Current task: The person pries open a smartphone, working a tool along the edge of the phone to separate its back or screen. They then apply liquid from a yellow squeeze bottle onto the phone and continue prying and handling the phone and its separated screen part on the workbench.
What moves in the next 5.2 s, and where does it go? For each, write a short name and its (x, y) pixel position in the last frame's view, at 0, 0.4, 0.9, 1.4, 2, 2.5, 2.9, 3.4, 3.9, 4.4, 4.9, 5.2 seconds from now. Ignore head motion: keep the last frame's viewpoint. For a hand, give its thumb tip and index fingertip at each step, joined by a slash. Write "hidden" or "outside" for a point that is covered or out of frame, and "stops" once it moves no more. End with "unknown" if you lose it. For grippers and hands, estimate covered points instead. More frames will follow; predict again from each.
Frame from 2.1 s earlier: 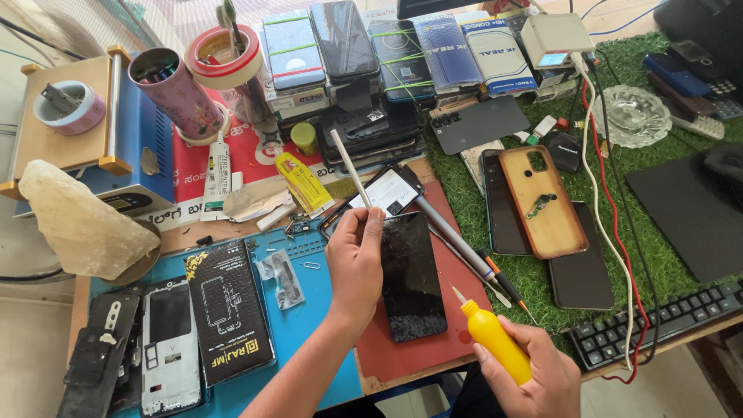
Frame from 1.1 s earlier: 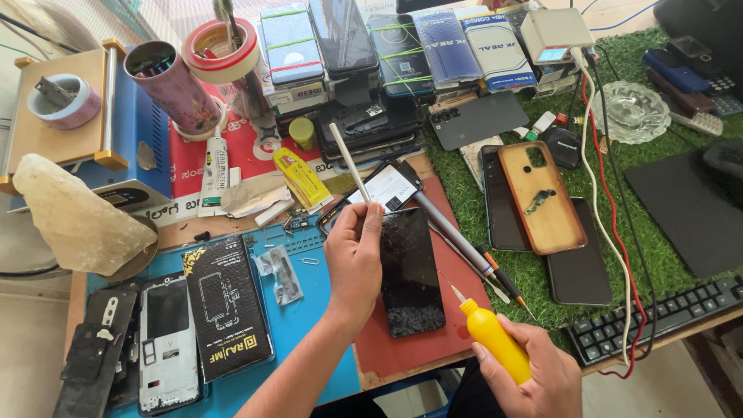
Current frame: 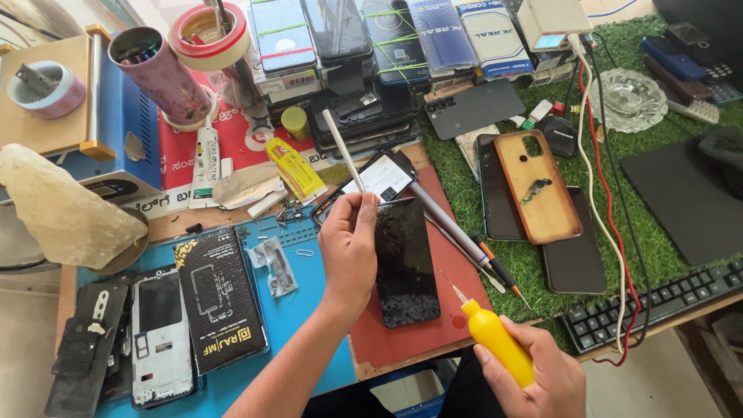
yellow squeeze bottle: (498, 343) (495, 338) (498, 353) (501, 364) (504, 379) (499, 389) (478, 393) (461, 392) (481, 391) (482, 390) (510, 343) (489, 245)
right hand: (483, 355)/(506, 323) (481, 348)/(503, 317) (486, 365)/(508, 333) (488, 375)/(509, 345) (491, 390)/(511, 358) (485, 400)/(505, 368) (466, 403)/(484, 369) (450, 406)/(465, 369) (469, 403)/(487, 370) (472, 403)/(489, 368) (500, 367)/(514, 320) (482, 266)/(501, 228)

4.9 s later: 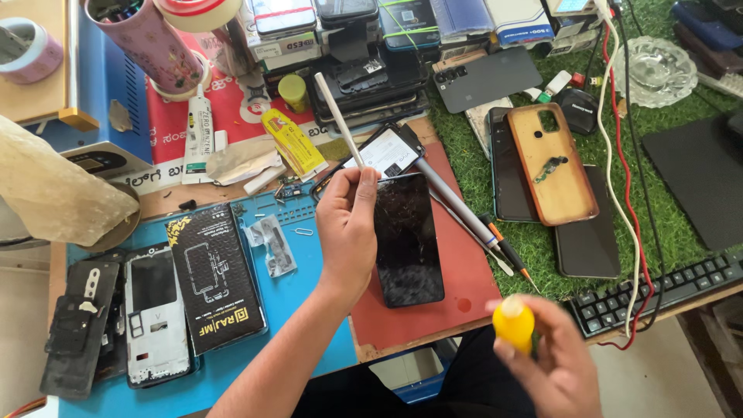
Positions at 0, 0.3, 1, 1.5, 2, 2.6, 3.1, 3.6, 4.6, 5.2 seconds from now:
black smartphone with cracked screen: (407, 239) (405, 246) (405, 261) (448, 303) (466, 314) (470, 311) (465, 322) (453, 315) (452, 316) (449, 332)
silver craft knife: (340, 122) (345, 116) (368, 125) (477, 205) (544, 284) (540, 256) (529, 255) (509, 261) (570, 338) (575, 329)
yellow squeeze bottle: (514, 326) (497, 227) (444, 144) stops
left hand: (369, 173)/(380, 180) (369, 176)/(382, 182) (380, 189)/(395, 196) (459, 285)/(456, 244) (489, 347)/(468, 270) (486, 338)/(469, 284) (483, 346)/(472, 288) (480, 336)/(438, 294) (482, 335)/(423, 301) (461, 321)/(431, 320)
right hand: (503, 349)/(519, 302) (488, 248)/(510, 209) (442, 161)/(466, 122) (444, 241)/(447, 234) (490, 293)/(495, 283) (502, 274)/(493, 282) (500, 270)/(485, 291) (469, 285)/(463, 290) (501, 331)/(502, 316) (520, 333)/(507, 332)

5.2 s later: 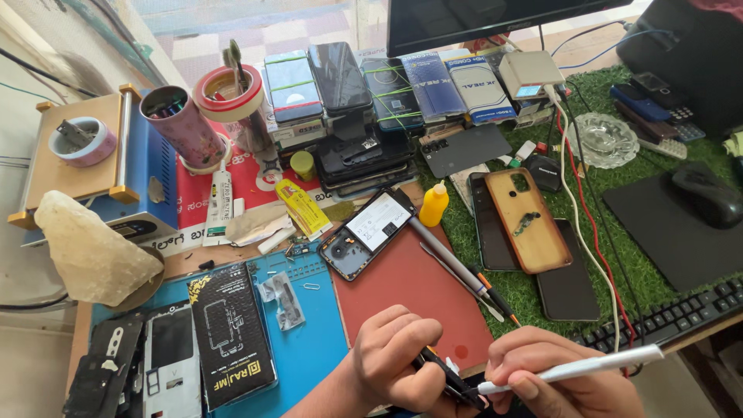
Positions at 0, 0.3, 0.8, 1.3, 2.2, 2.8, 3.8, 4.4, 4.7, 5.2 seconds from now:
black smartphone with cracked screen: (450, 379) (449, 375) (454, 371) (457, 362) (453, 350) (433, 332) (431, 319) (443, 324) (435, 326) (438, 329)
silver craft knife: (567, 370) (553, 380) (531, 394) (517, 364) (531, 330) (496, 304) (505, 330) (528, 334) (539, 358) (543, 368)
left hand: (461, 367)/(433, 366) (460, 375)/(434, 369) (476, 381)/(431, 358) (479, 380)/(433, 345) (478, 366)/(431, 331) (473, 358)/(452, 325) (467, 344)/(449, 319) (469, 353)/(457, 322) (462, 352)/(444, 318) (465, 354)/(446, 317)
right hand: (517, 377)/(505, 377) (469, 409)/(486, 391) (474, 394)/(491, 385) (473, 379)/(493, 370) (497, 346)/(490, 353) (465, 324)/(463, 324) (465, 342)/(472, 338) (484, 346)/(489, 342) (489, 352)/(484, 342) (496, 358)/(487, 345)

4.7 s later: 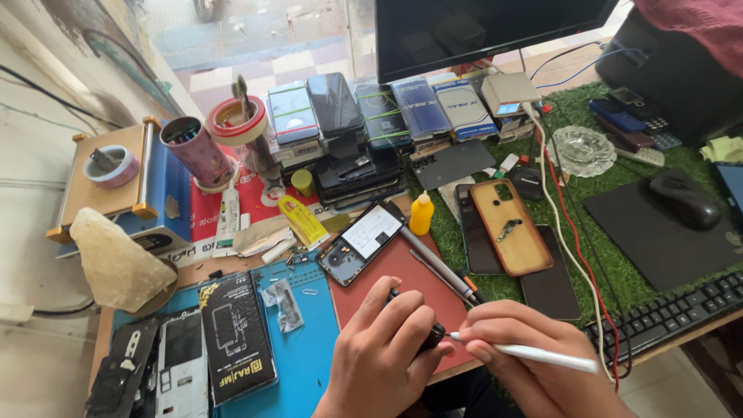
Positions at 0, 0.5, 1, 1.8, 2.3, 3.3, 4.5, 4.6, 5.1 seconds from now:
silver craft knife: (520, 352) (527, 363) (536, 379) (509, 384) (501, 385) (496, 378) (479, 374) (479, 374) (469, 379)
left hand: (450, 349)/(430, 316) (453, 351)/(432, 315) (449, 352)/(426, 310) (457, 368)/(424, 316) (457, 377)/(427, 314) (440, 358)/(426, 314) (433, 386)/(424, 314) (432, 385)/(425, 314) (427, 383)/(424, 314)
right hand: (474, 348)/(469, 339) (483, 355)/(474, 343) (497, 368)/(485, 346) (497, 372)/(485, 355) (481, 376)/(482, 367) (464, 374)/(465, 370) (455, 372)/(455, 366) (455, 373)/(453, 367) (446, 381)/(441, 369)

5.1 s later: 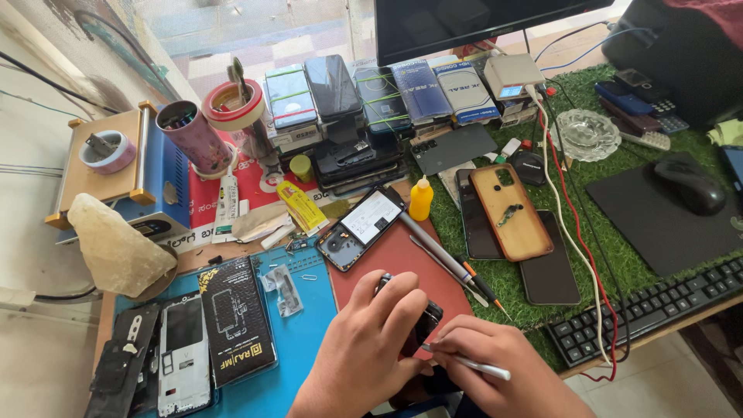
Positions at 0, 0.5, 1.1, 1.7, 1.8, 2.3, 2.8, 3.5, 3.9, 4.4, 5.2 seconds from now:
black smartphone with cracked screen: (419, 322) (415, 323) (415, 324) (414, 327) (416, 328) (405, 330) (393, 327) (363, 322) (356, 321) (349, 314) (384, 343)
silver craft knife: (467, 362) (459, 366) (455, 370) (451, 375) (452, 378) (450, 404) (438, 401) (475, 379) (468, 371) (465, 357) (485, 346)
left hand: (425, 366)/(422, 299) (390, 340)/(415, 301) (388, 340)/(414, 303) (389, 343)/(414, 306) (390, 344)/(414, 309) (438, 355)/(404, 310) (419, 346)/(388, 320) (370, 319)/(316, 315) (351, 316)/(298, 313) (339, 303)/(291, 304) (421, 355)/(387, 346)
right hand: (444, 364)/(440, 353) (435, 367)/(431, 356) (434, 373)/(426, 358) (428, 375)/(425, 363) (429, 377)/(425, 367) (423, 383)/(425, 372) (426, 396)/(426, 385) (456, 380)/(448, 364) (454, 369)/(444, 354) (447, 357)/(436, 345) (465, 375)/(467, 355)

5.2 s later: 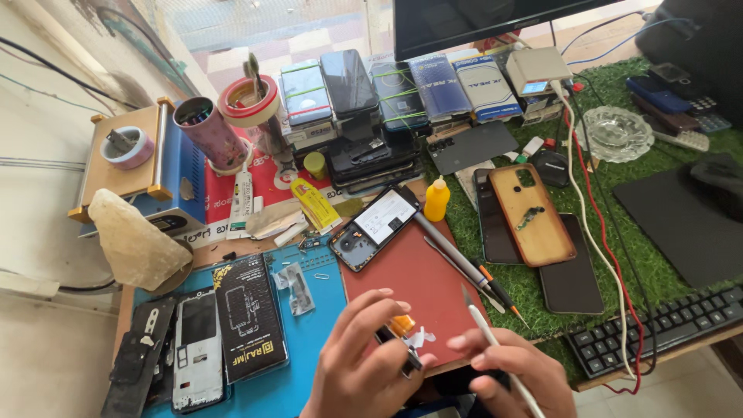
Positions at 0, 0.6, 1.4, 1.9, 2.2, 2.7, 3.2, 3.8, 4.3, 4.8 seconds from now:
black smartphone with cracked screen: (395, 346) (418, 324) (385, 334) (407, 325) (412, 331) (417, 334) (421, 334) (414, 342) (411, 342) (408, 339)
silver craft knife: (499, 353) (471, 330) (428, 346) (466, 329) (509, 360) (467, 387) (469, 397) (453, 397) (449, 396) (448, 389)
left hand: (432, 359)/(397, 350) (435, 373)/(408, 324) (364, 344)/(383, 324) (430, 378)/(408, 316) (436, 376)/(413, 321) (441, 372)/(420, 322) (447, 370)/(421, 323) (431, 393)/(412, 329) (441, 391)/(409, 328) (439, 368)/(404, 325)
right hand: (477, 382)/(479, 361) (438, 315)/(449, 317) (379, 376)/(416, 330) (426, 372)/(447, 328) (541, 375)/(495, 343) (506, 408)/(491, 394) (499, 409)/(478, 403) outside/(467, 399) outside/(469, 417) (452, 412)/(464, 400)

